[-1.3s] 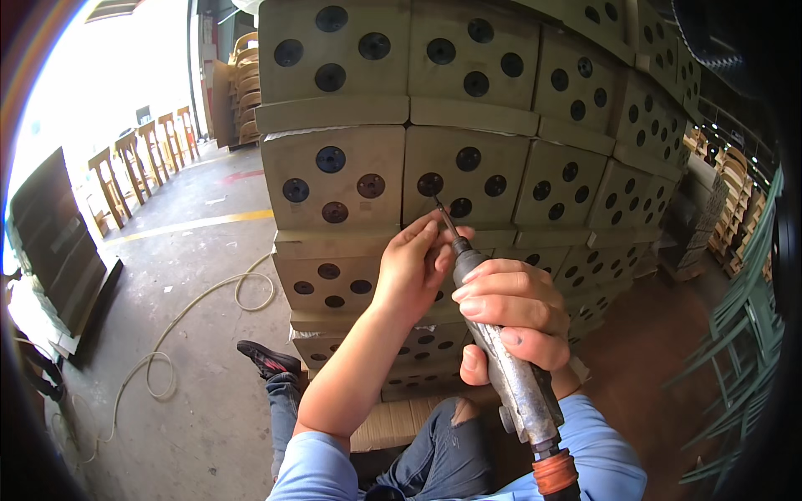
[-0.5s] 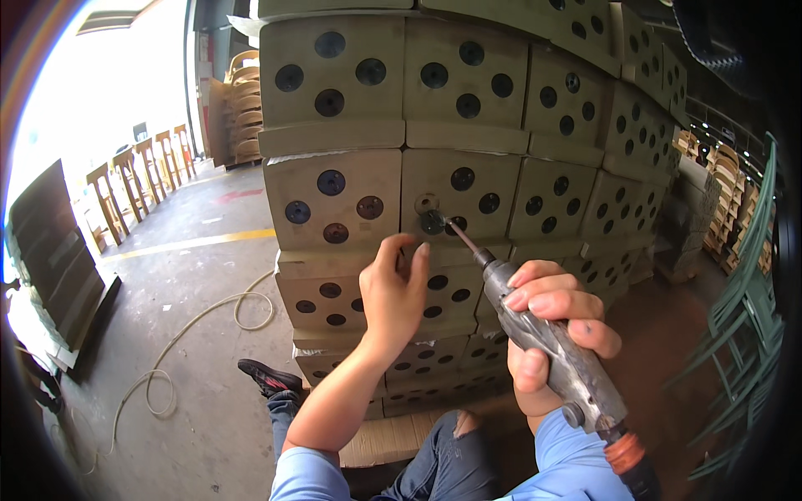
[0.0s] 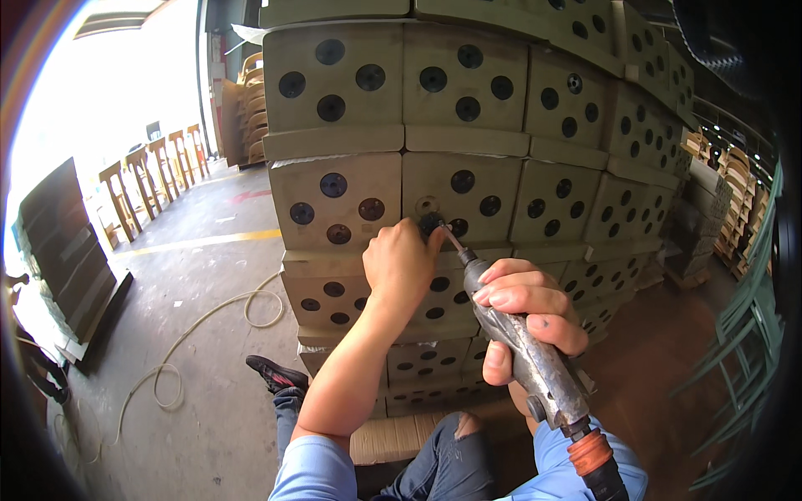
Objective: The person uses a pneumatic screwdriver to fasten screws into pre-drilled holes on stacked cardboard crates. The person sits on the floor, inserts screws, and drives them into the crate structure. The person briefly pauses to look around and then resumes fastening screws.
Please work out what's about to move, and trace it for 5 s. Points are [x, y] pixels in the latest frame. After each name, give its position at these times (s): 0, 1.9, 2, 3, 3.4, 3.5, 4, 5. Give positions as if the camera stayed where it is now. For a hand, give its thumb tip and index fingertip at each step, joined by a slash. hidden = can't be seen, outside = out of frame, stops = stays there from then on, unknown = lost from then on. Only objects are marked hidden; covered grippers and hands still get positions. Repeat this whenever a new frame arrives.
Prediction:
gray pneumatic screwdriver with orange collar: [529, 352] [489, 348] [490, 348] [508, 384] [547, 413] [551, 410] [564, 398] [545, 391]
round black plastic disc: [431, 224] [435, 210] [437, 210] [427, 207] stops
left hand: [435, 236]/[413, 242] [427, 209]/[413, 204] [427, 210]/[413, 205] [398, 205]/[396, 202] [409, 224]/[418, 227] [413, 228]/[422, 230] [428, 231]/[437, 234] [453, 241]/[470, 244]
right hand: [479, 348]/[536, 327] [444, 337]/[481, 323] [444, 336]/[480, 323] [461, 374]/[504, 363] [512, 441]/[562, 418] [518, 439]/[567, 415] [528, 424]/[579, 402] [501, 398]/[545, 389]

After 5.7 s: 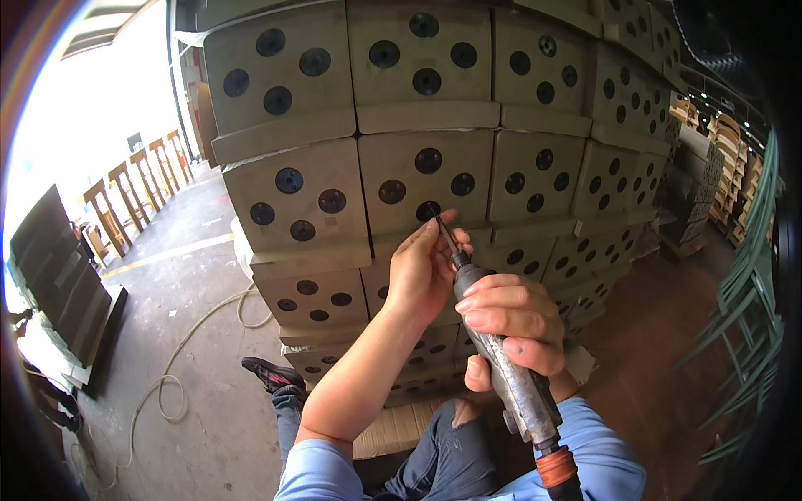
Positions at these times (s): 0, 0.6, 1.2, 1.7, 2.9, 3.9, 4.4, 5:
gray pneumatic screwdriver with orange collar: [510, 361] [504, 331] [467, 366] [474, 407] stops
left hand: [432, 222]/[453, 217] [389, 328]/[405, 326] outside outside outside outside outside outside
right hand: [460, 355]/[509, 347] [453, 319]/[496, 308] [511, 359]/[497, 331] [473, 391]/[464, 384] [477, 395]/[470, 389] unknown

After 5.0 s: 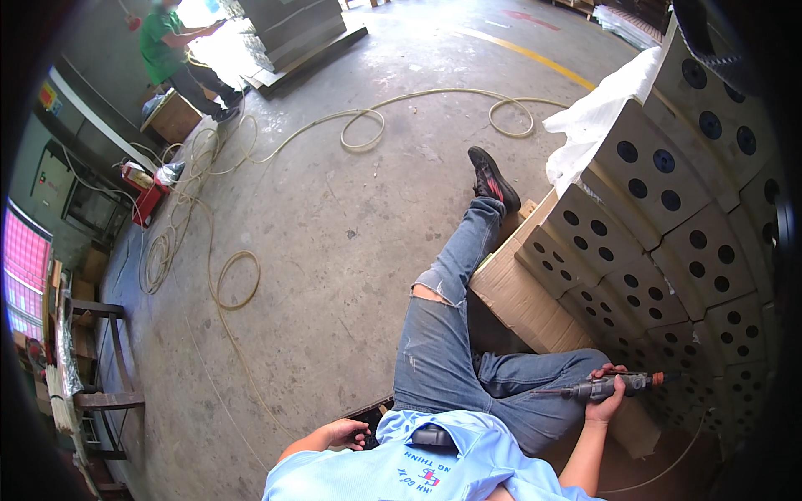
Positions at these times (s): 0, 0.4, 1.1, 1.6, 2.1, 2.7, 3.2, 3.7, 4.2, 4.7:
gray pneumatic screwdriver with orange collar: [608, 386] [609, 386] [608, 386] [609, 386] [609, 386] [608, 386] [609, 386] [609, 386] [607, 386] [573, 372]
handful of black screws: hidden hidden hidden hidden hidden hidden hidden [350, 428] [402, 391] [509, 296]
left hand: [367, 426]/[369, 433] [367, 423]/[367, 432] [366, 426]/[373, 429] [367, 426]/[374, 431] [363, 424]/[371, 428] [362, 427]/[369, 432] [362, 422]/[368, 427] [356, 418]/[363, 422] [393, 323]/[404, 326] [504, 269]/[519, 274]

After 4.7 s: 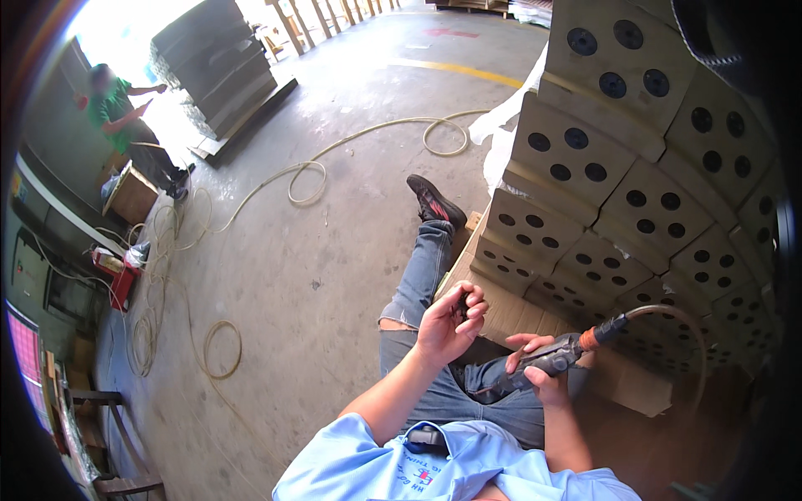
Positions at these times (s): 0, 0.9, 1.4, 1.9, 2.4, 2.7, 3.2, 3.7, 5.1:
gray pneumatic screwdriver with orange collar: [545, 362] [568, 356] [616, 345] [628, 359] [622, 363] [622, 364] [626, 370] [630, 379] hidden
handful of black screws: [460, 309] [472, 331] [476, 321] [490, 304] [496, 292] [499, 291] [506, 287] [518, 285] [548, 309]
left hand: [450, 287]/[464, 288] [471, 311]/[486, 314] [476, 298]/[489, 301] [479, 280]/[503, 281] [484, 271]/[510, 270] [487, 271]/[512, 269] [494, 267]/[517, 269] [506, 263]/[528, 267] [555, 289]/[563, 296]
right hand: [529, 373]/[531, 348] [557, 365]/[560, 342] [619, 358]/[626, 322] [628, 392]/[650, 347] [606, 397]/[636, 351] [605, 395]/[636, 353] [607, 402]/[642, 361] [610, 406]/[645, 374] unknown

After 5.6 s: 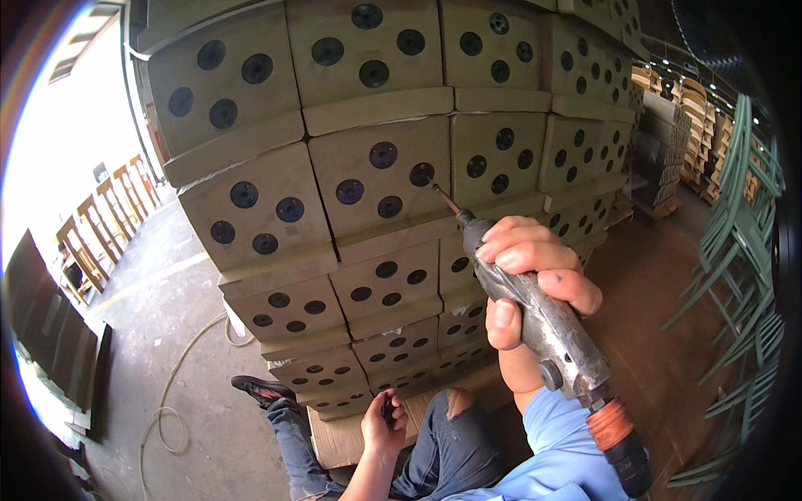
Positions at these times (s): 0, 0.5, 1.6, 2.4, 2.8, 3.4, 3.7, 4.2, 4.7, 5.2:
gray pneumatic screwdriver with orange collar: [539, 304] [563, 308] [549, 261] [535, 284] [525, 277] [587, 341] [617, 357] [610, 339] [574, 311] [545, 291]
handful of black screws: [388, 411] [375, 415] [389, 416] [394, 420] [394, 414] [373, 360] [397, 308] [415, 276] [432, 245] [435, 221]
left hand: [380, 394]/[390, 392] [366, 399]/[375, 400] [381, 401]/[389, 402] [384, 402]/[393, 405] [386, 396]/[397, 392] [373, 331]/[379, 336] [396, 266]/[410, 278] [417, 270]/[409, 294] [428, 201]/[453, 206] [431, 180]/[450, 178]
right hand: [491, 305]/[553, 282] [537, 315]/[603, 289] [501, 254]/[537, 216] [492, 284]/[539, 262] [483, 268]/[527, 246] [569, 373]/[614, 314] [630, 407]/[661, 335] [606, 388]/[634, 334] [573, 359]/[627, 316] [511, 323]/[569, 295]

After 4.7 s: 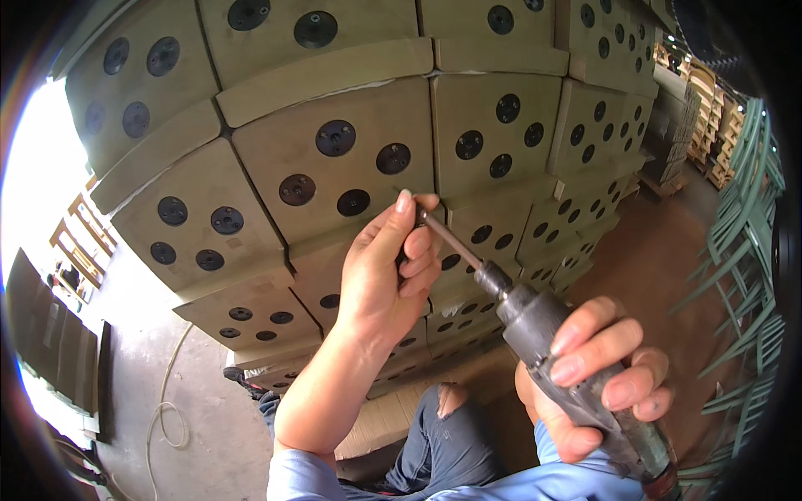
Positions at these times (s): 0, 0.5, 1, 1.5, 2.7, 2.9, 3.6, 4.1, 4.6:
gray pneumatic screwdriver with orange collar: [585, 382] [549, 380] [550, 340] [519, 332] outside outside [545, 497] [546, 500] [523, 430]
handful of black screws: [402, 254] [407, 219] [410, 286] [383, 311] [341, 310] [342, 305] [347, 279] [359, 269] [356, 181]
left hand: [396, 196]/[430, 200] [400, 167]/[427, 161] [400, 240]/[420, 250] [371, 279]/[384, 273] [304, 264]/[342, 239] [312, 255]/[348, 230] [323, 226]/[362, 210] [348, 218]/[381, 210] [332, 138]/[361, 129]
right hand: [570, 448]/[651, 400] [491, 419]/[582, 390] [466, 335]/[573, 311] [429, 323]/[536, 282] outside outside outside/[547, 490] outside/[537, 490] [423, 400]/[498, 388]

